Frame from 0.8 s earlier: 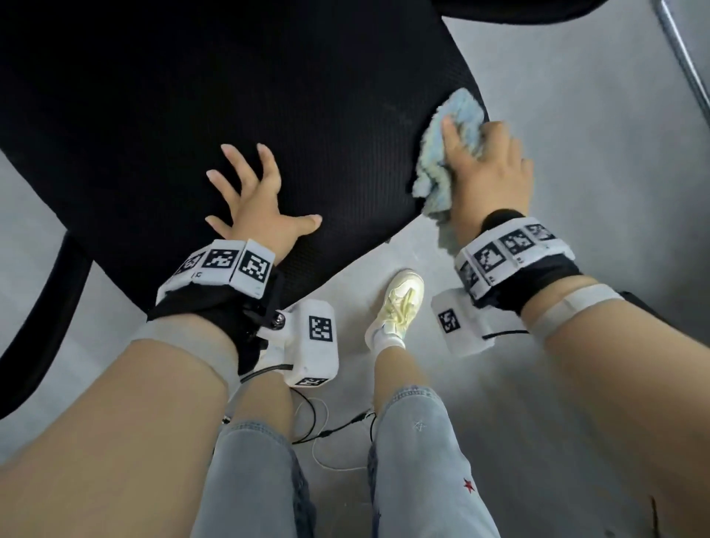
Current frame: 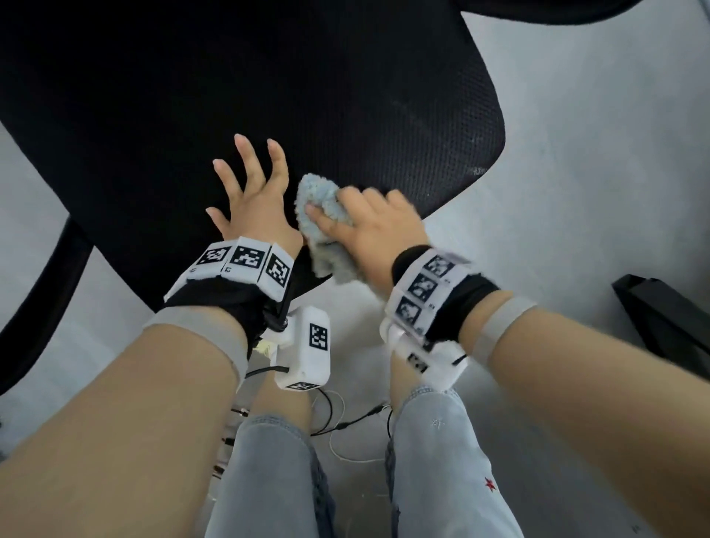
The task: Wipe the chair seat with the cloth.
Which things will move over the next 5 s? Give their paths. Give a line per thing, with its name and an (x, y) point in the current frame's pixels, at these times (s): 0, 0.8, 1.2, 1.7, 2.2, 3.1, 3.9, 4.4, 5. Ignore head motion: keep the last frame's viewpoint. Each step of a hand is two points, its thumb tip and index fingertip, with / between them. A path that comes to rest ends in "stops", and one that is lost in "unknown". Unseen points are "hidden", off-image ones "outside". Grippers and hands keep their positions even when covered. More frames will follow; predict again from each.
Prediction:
light blue knitted cloth: (330, 225) (381, 132) (355, 97) (393, 102) (394, 103) (457, 152) (365, 143) (288, 58) (174, 60)
left hand: (294, 233)/(275, 141) (306, 240)/(276, 144) (337, 215)/(269, 141) (385, 200)/(264, 138) (382, 198)/(262, 138) (382, 191)/(302, 176) (371, 206)/(267, 161) (251, 224)/(120, 160) (249, 211)/(107, 157)
right hand: (338, 246)/(319, 206) (382, 171)/(372, 100) (354, 110)/(345, 49) (395, 123)/(375, 61) (393, 112)/(383, 49) (451, 169)/(461, 123) (376, 177)/(345, 105) (303, 75)/(282, 19) (188, 82)/(159, 16)

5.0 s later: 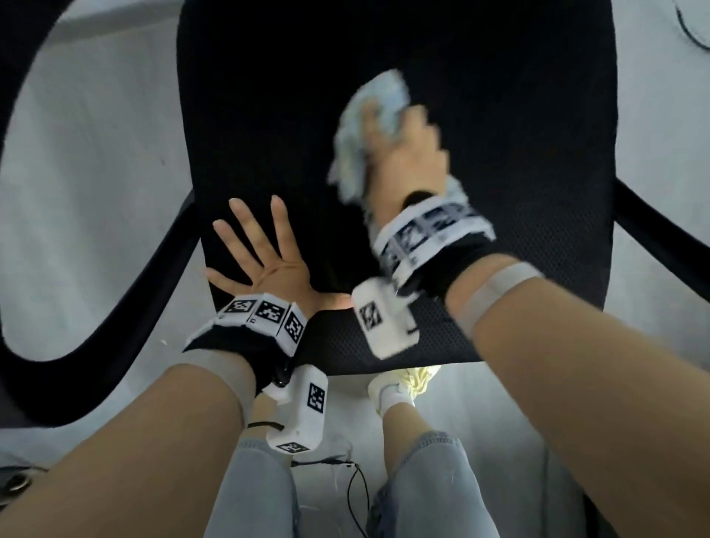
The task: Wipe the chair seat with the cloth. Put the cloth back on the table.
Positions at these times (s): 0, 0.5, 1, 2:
light blue knitted cloth: (369, 139) (382, 255) (549, 400) outside
left hand: (367, 289)/(268, 194) (314, 250)/(295, 200) (529, 409)/(536, 368) outside
right hand: (373, 162)/(377, 99) (406, 265)/(457, 198) (585, 420)/(596, 332) outside

